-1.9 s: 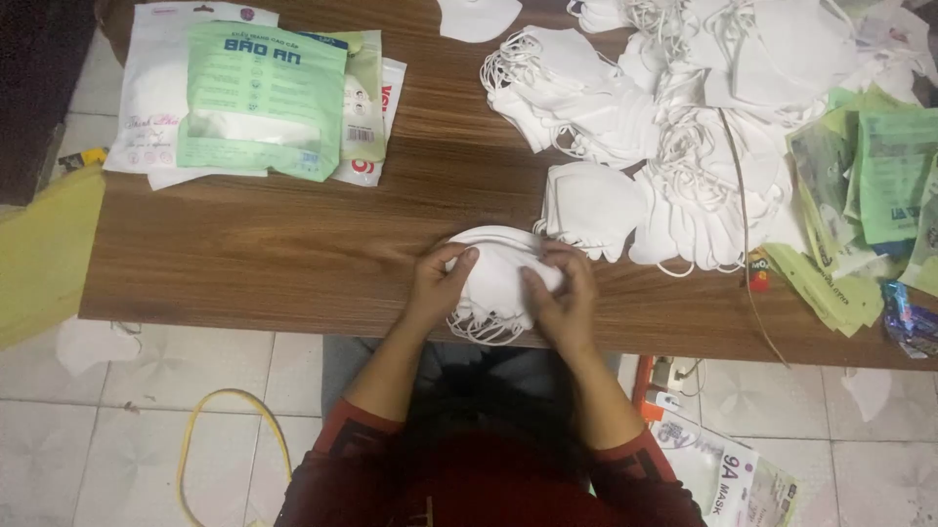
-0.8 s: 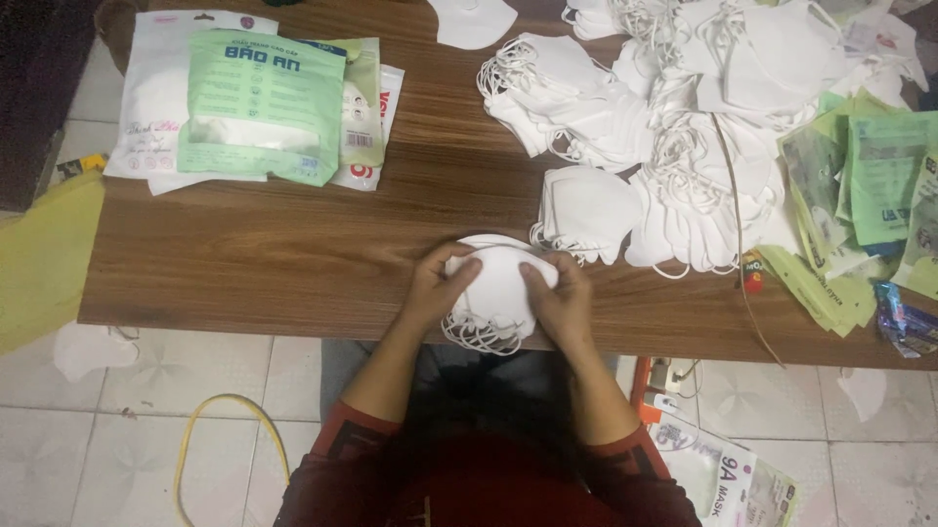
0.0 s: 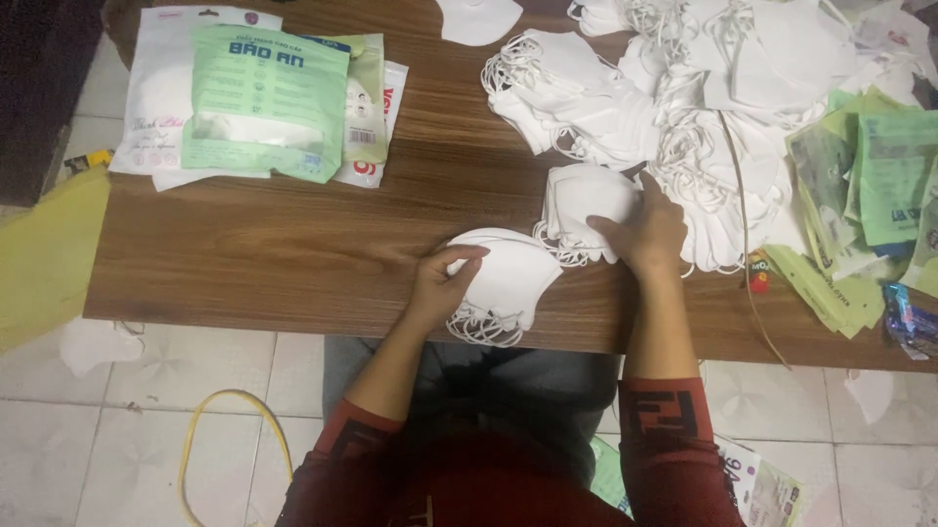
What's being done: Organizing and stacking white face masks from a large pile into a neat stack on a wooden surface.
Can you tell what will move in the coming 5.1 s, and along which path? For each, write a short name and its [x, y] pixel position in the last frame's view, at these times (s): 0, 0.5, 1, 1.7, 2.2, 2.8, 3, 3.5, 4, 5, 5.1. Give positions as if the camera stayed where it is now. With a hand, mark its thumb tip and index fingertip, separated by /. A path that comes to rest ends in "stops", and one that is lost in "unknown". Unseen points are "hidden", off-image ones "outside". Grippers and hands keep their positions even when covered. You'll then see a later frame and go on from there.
white face mask: [595, 206] [599, 209] [522, 282] [509, 287] [507, 286] hidden hidden hidden hidden hidden hidden
white face mask: hidden hidden [591, 206] [591, 206] [602, 219] [507, 288] [510, 285] [509, 287] [508, 287] hidden hidden
white face mask: hidden hidden hidden hidden hidden [587, 207] [587, 207] [587, 207] [580, 211] [528, 284] [530, 278]
right hand: [593, 224]/[645, 179] [625, 207]/[631, 198] [558, 260]/[562, 253] [592, 228]/[636, 191] [620, 216]/[636, 209] [533, 273]/[547, 257] [596, 227]/[604, 219] [585, 209]/[621, 174] [598, 208]/[606, 201] [540, 290]/[545, 286] [532, 290]/[535, 286]

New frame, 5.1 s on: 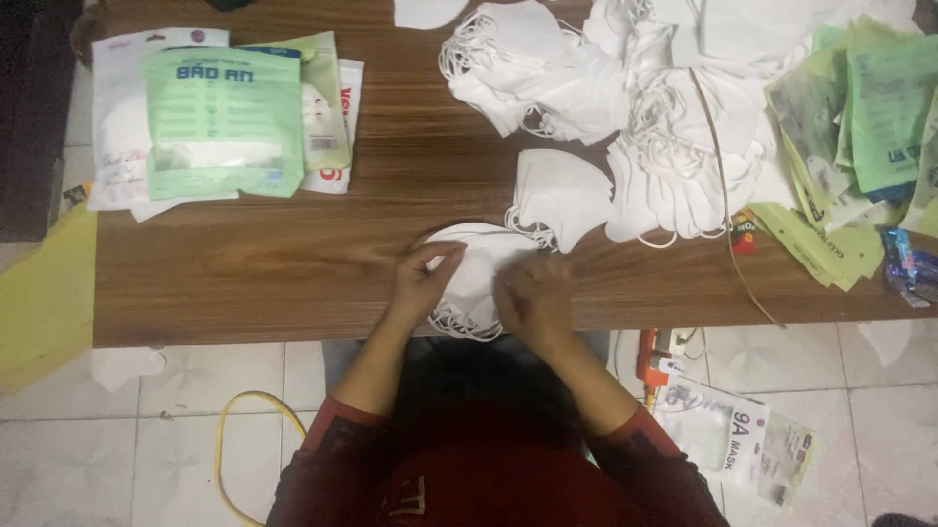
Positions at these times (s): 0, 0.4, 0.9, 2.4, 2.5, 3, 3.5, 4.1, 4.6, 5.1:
stack of white face masks: [475, 275] [479, 271] [461, 257] [459, 231] [461, 230] [464, 221] [460, 220] [468, 222] [460, 222] [456, 222]
white face mask: [481, 278] [494, 266] [472, 252] hidden hidden hidden hidden hidden hidden hidden
white face mask: [563, 193] [563, 193] [550, 211] [467, 231] [469, 230] [471, 216] [463, 213] hidden hidden hidden
white face mask: hidden hidden hidden [547, 209] [547, 209] [550, 211] [519, 240] [480, 226] [464, 227] [459, 222]
white face mask: hidden hidden hidden hidden hidden hidden hidden [546, 205] [549, 221] [566, 214]
left hand: [461, 253]/[461, 244] [461, 259]/[461, 240] [441, 247]/[443, 234] [445, 207]/[444, 201] [448, 205]/[448, 198] [430, 202]/[438, 194] [436, 210]/[443, 198] [435, 223]/[441, 206] [414, 215]/[425, 204] [420, 221]/[425, 205]
right hand: [498, 281]/[502, 277] [509, 269]/[508, 266] [561, 233]/[591, 198] [562, 203]/[585, 172] [561, 211]/[590, 178] [582, 208]/[587, 201] [560, 215]/[561, 208] [555, 206]/[563, 198] [568, 228]/[585, 211] [606, 204]/[612, 194]

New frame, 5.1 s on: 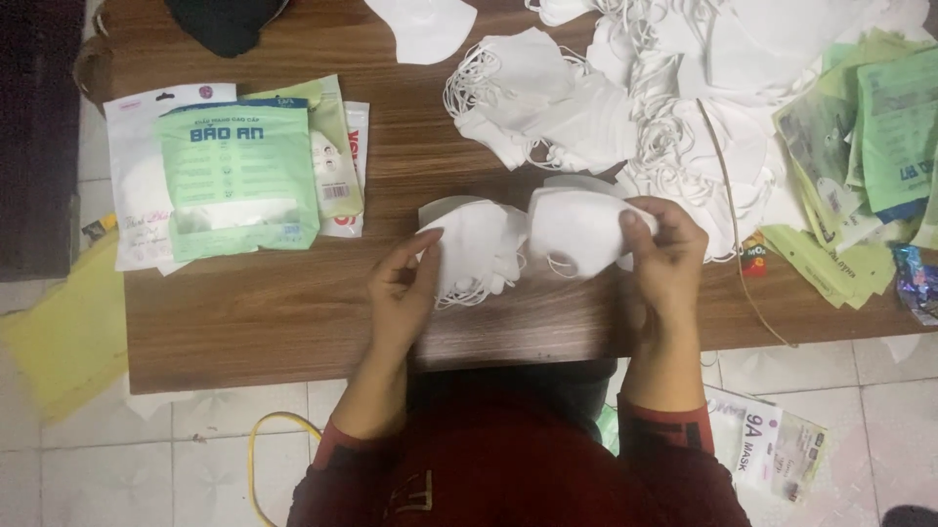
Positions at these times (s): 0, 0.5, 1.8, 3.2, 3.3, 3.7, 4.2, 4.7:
stack of white face masks: [472, 249] [481, 258] [454, 253] [421, 258] [435, 258] [457, 266] [458, 265] [469, 274]
white face mask: [583, 228] [495, 268] [441, 252] hidden hidden hidden hidden hidden
white face mask: hidden [583, 206] [578, 212] [426, 261] [440, 261] [463, 268] [464, 266] hidden
small bunch of white face masks: hidden hidden hidden [546, 225] [568, 223] stops
white face mask: hidden hidden hidden hidden [578, 220] [585, 221] [587, 237] [488, 275]
left hand: [436, 250]/[440, 235] [448, 256]/[455, 249] [397, 248]/[394, 234] [386, 255]/[376, 236] [399, 254]/[393, 236] [427, 259]/[426, 242] [430, 258]/[431, 243] [442, 258]/[445, 248]
right hand: [626, 217]/[631, 206] [535, 236]/[532, 229] [589, 209]/[608, 185] [559, 243]/[561, 216] [569, 240]/[590, 192] [573, 235]/[608, 175] [600, 219]/[620, 206] [503, 259]/[516, 241]

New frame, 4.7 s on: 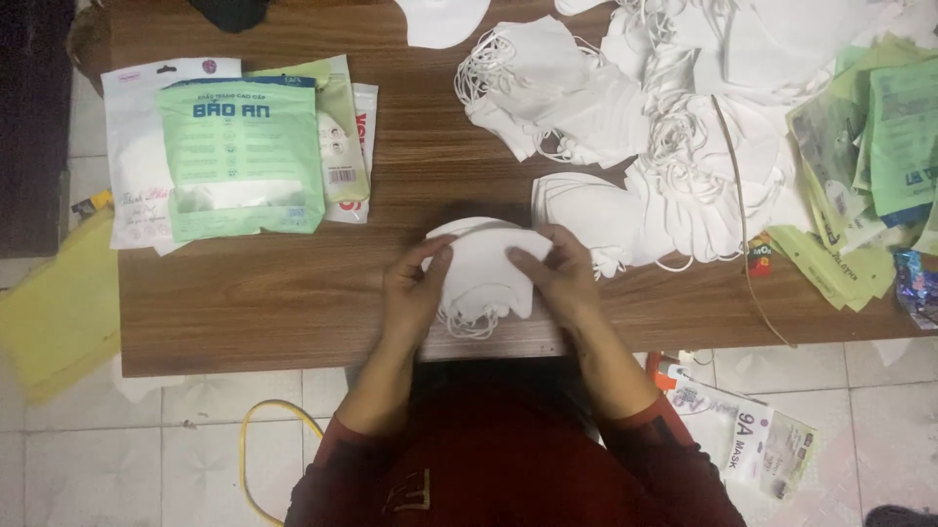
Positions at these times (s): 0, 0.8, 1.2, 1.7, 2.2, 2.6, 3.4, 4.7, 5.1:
stack of white face masks: [475, 269] [476, 263] [475, 262] [472, 258] [479, 259] [495, 269] [490, 266] [484, 258] [481, 256]
white face mask: [494, 271] [483, 254] [484, 253] [481, 248] [485, 249] hidden hidden hidden hidden
white face mask: [594, 220] [594, 220] [594, 220] [606, 223] [575, 259] [506, 277] [495, 267] [496, 255] [493, 253]
left hand: [448, 252]/[451, 243] [449, 256]/[443, 242] [447, 262]/[452, 247] [445, 259]/[448, 243] [450, 258]/[453, 245] [469, 267]/[465, 254] [469, 257]/[448, 228] [474, 265]/[470, 240] [468, 258]/[467, 241]
right hand: [510, 255]/[523, 237] [582, 234]/[615, 204] [581, 231]/[620, 184] [620, 219]/[634, 204] [591, 223]/[597, 212] [518, 248]/[525, 236] [526, 243]/[529, 233] [605, 234]/[640, 200] [625, 223]/[638, 208]

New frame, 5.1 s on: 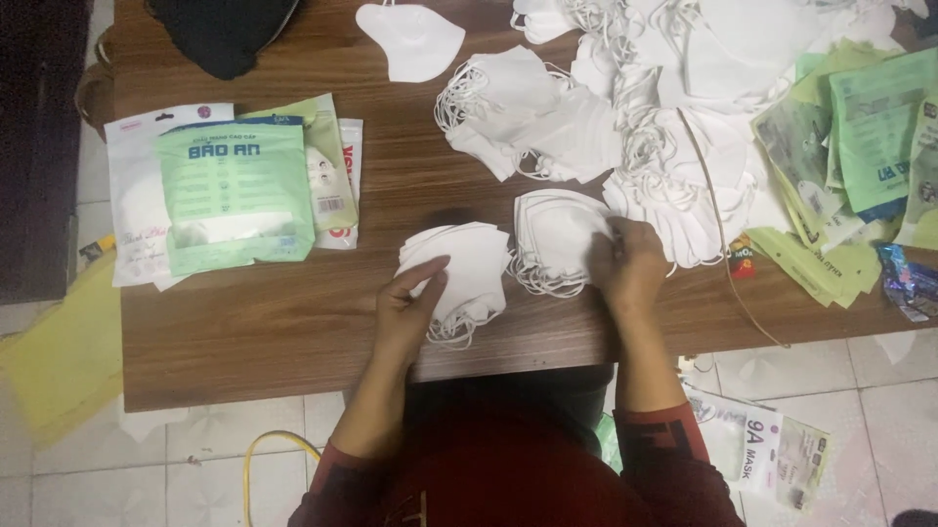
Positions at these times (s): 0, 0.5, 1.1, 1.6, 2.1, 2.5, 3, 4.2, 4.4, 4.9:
white face mask: [572, 233] [571, 236] [573, 238] [482, 288] [471, 284] [471, 281] [464, 274] hidden hidden hidden
white face mask: hidden hidden hidden [563, 237] [563, 237] [562, 238] [569, 238] [474, 279] stops
left hand: [446, 278]/[444, 261] [440, 279]/[443, 263] [442, 285]/[442, 269] [466, 284]/[457, 274] [435, 279]/[434, 271] [437, 278]/[439, 268] [430, 273]/[431, 267] [435, 274]/[444, 270] stops
right hand: [598, 238]/[609, 223] [596, 247]/[614, 223] [598, 245]/[608, 238] [503, 277]/[508, 258] [578, 249]/[602, 213] [576, 247]/[599, 214] [624, 221]/[630, 215] [575, 245]/[600, 211] [574, 247]/[602, 220] [597, 234]/[607, 228]

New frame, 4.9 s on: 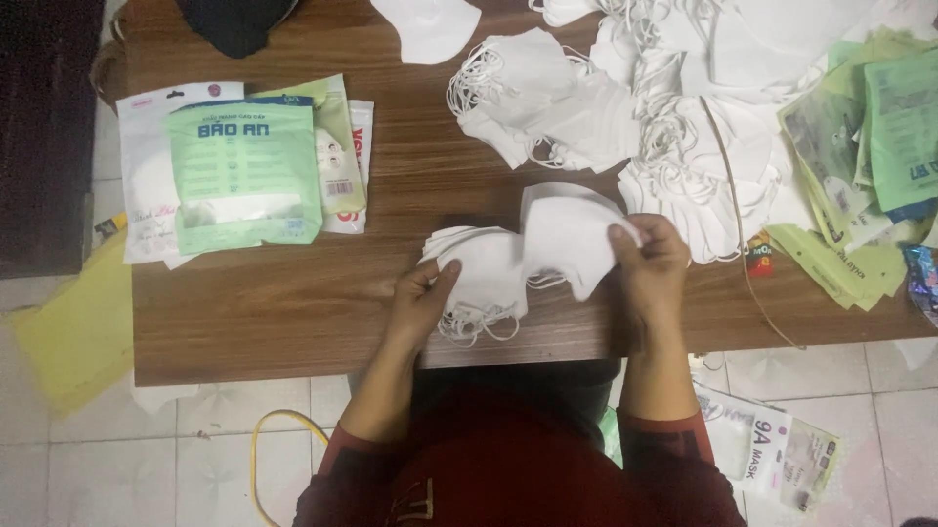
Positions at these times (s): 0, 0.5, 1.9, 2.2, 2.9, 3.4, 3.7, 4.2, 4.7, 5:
white face mask: [575, 242] [497, 276] [491, 278] [483, 275] hidden hidden hidden hidden hidden hidden
white face mask: hidden [574, 216] [570, 226] [573, 234] [493, 275] [488, 275] [484, 275] [486, 279] [481, 276] hidden
white face mask: hidden hidden hidden hidden [570, 223] [570, 223] [570, 223] [568, 225] [576, 239] [501, 281]
left hand: [453, 266]/[461, 262] [459, 270]/[466, 268] [455, 267]/[463, 268] [458, 260]/[460, 253] [464, 268]/[470, 262] [449, 268]/[436, 229] [451, 275]/[458, 254] [463, 276]/[464, 258] [458, 265]/[460, 255] [448, 269]/[464, 265]
right hand: [615, 228]/[625, 222] [533, 255]/[537, 250] [606, 232]/[613, 227] [625, 226]/[633, 222] [527, 256]/[530, 252] [578, 236]/[611, 202] [576, 237]/[612, 196] [580, 232]/[598, 215] [618, 222]/[628, 216] [527, 253]/[524, 252]

